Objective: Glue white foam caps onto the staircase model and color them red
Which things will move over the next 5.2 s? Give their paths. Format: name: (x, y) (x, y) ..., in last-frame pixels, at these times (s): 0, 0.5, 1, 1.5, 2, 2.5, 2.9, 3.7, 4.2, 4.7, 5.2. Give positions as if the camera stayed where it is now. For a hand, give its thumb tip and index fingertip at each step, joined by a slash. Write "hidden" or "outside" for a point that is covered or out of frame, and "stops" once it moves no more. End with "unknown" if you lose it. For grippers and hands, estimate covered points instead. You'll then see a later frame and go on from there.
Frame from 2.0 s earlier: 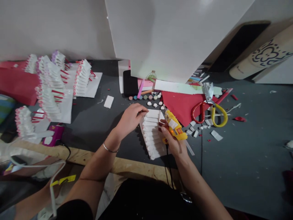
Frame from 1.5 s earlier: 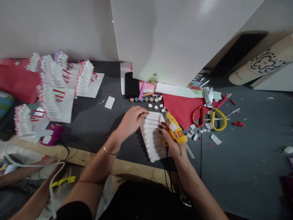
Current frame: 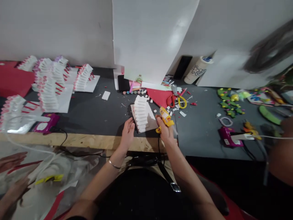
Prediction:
yellow hot glue gun: (165, 117) (175, 116) (178, 115) (179, 117) (171, 117) (161, 114) (156, 126) (157, 125) (157, 130) stops
small white foam cap: (155, 111) (155, 111) (151, 112) (148, 112) (144, 113) (133, 103) (139, 108) (140, 109) (141, 111) stops
left hand: (134, 123)/(132, 119) (132, 124)/(133, 123) (153, 113)/(156, 109) (157, 111)/(158, 111) (144, 115)/(144, 114) (134, 101)/(133, 103) (140, 110)/(138, 109) (139, 110)/(140, 108) (143, 111)/(142, 112) stops
right hand: (158, 118)/(157, 117) (166, 117)/(166, 116) (170, 116)/(167, 116) (171, 116)/(169, 118) (164, 119)/(161, 122) (153, 116)/(151, 122) (148, 128)/(149, 129) (148, 127)/(149, 130) (146, 133)/(150, 134) (146, 130)/(152, 134) (145, 130)/(152, 134)

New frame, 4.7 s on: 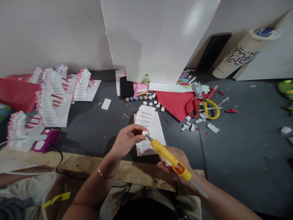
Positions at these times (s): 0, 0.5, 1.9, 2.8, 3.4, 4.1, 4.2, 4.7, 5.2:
yellow hot glue gun: (171, 159) (171, 158) (178, 152) (182, 150) stops
small white foam cap: (145, 133) (144, 133) (137, 127) (138, 123) (138, 124) hidden hidden hidden hidden
left hand: (148, 137)/(145, 132) (148, 137)/(145, 132) (139, 129)/(137, 127) (142, 124)/(141, 123) stops
right hand: (154, 162)/(163, 165) (152, 161)/(164, 165) (162, 155)/(168, 160) (167, 153)/(169, 160) (166, 153)/(168, 159) stops

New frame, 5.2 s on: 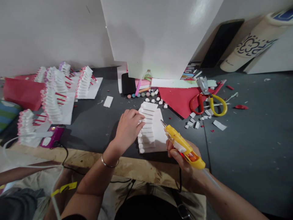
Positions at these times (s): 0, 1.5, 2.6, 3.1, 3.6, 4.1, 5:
yellow hot glue gun: (184, 146) (200, 137) (215, 124) (197, 133) (183, 150) (181, 149) (181, 148)
small white foam cap: hidden (160, 118) (164, 131) (158, 126) (154, 122) stops
left hand: (143, 123)/(144, 120) (164, 122)/(160, 117) (167, 133)/(160, 131) (159, 129)/(160, 126) (156, 122)/(155, 121) (159, 123)/(157, 122) (159, 124)/(157, 122)
right hand: (168, 149)/(170, 155) (178, 139)/(178, 147) (199, 120)/(197, 125) (186, 137)/(178, 139) (171, 161)/(168, 157) (163, 152)/(170, 156) (163, 148)/(171, 155)

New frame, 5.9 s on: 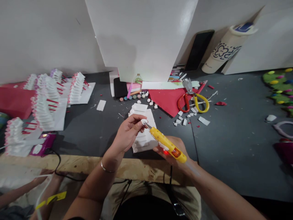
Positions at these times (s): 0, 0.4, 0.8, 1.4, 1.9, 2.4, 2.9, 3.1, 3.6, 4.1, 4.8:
yellow hot glue gun: (168, 144) (168, 145) (169, 144) (176, 140) (176, 141) (176, 141) (176, 141) (176, 141) (177, 140) (192, 126) (203, 128)
small white foam cap: (144, 122) (144, 122) (143, 121) (126, 112) (133, 115) hidden hidden hidden hidden hidden hidden
left hand: (146, 121)/(145, 121) (147, 122)/(145, 121) (146, 122)/(144, 121) (127, 113)/(124, 111) (135, 118)/(138, 118) (135, 117)/(138, 118) (134, 116)/(136, 118) (134, 116)/(136, 118) (130, 114)/(133, 115) (152, 103)/(152, 105) (133, 86)/(135, 86)
right hand: (152, 146)/(162, 153) (152, 146)/(163, 153) (153, 145)/(161, 152) (160, 142)/(164, 150) (160, 143)/(165, 150) (160, 143)/(164, 149) (159, 143)/(165, 150) (159, 142)/(163, 149) (160, 142)/(165, 151) (179, 126)/(173, 133) (187, 127)/(178, 134)

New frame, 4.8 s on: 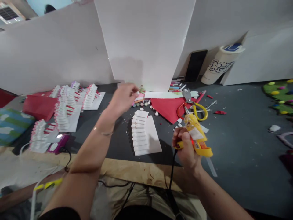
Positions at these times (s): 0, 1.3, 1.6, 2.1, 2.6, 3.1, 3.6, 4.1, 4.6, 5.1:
yellow hot glue gun: (196, 133) (162, 155) (161, 154) (163, 154) (163, 153) (163, 153) (161, 154) (162, 154) (163, 153) (165, 152)
small white foam cap: (137, 93) (141, 132) (139, 131) (140, 131) (139, 131) (139, 131) (139, 132) (139, 131) (139, 132) (138, 129)
left hand: (136, 96)/(138, 95) (141, 135)/(141, 132) (140, 134)/(140, 131) (140, 134)/(141, 131) (139, 134)/(141, 132) (140, 133)/(141, 132) (140, 135)/(141, 132) (140, 134)/(140, 132) (140, 135)/(140, 133) (139, 132)/(139, 130)
right hand: (181, 131)/(175, 138) (145, 158)/(154, 158) (147, 154)/(156, 159) (147, 156)/(157, 161) (148, 153)/(156, 160) (148, 152)/(156, 159) (148, 154)/(156, 161) (148, 154)/(156, 160) (148, 154)/(157, 160) (150, 153)/(159, 160)

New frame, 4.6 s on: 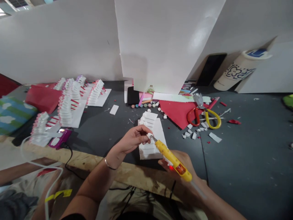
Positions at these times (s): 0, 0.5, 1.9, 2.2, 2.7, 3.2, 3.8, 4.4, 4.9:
yellow hot glue gun: (173, 160) (176, 159) (189, 154) (189, 154) (189, 153) (190, 154) (196, 148) (205, 140) (202, 141)
small white foam cap: (150, 135) (148, 132) (147, 115) hidden hidden hidden hidden hidden hidden
left hand: (151, 139)/(149, 136) (150, 135)/(148, 133) (144, 118)/(146, 122) (144, 118)/(146, 121) (146, 119)/(146, 121) (143, 119)/(146, 122) (139, 117)/(140, 119) (156, 110)/(157, 110) (158, 104)/(159, 101)
right hand: (158, 160)/(165, 166) (160, 159)/(167, 167) (173, 152)/(172, 159) (172, 152)/(171, 157) (172, 152)/(173, 160) (173, 152)/(172, 158) (180, 146)/(179, 155) (191, 137)/(183, 143) (187, 140)/(179, 146)

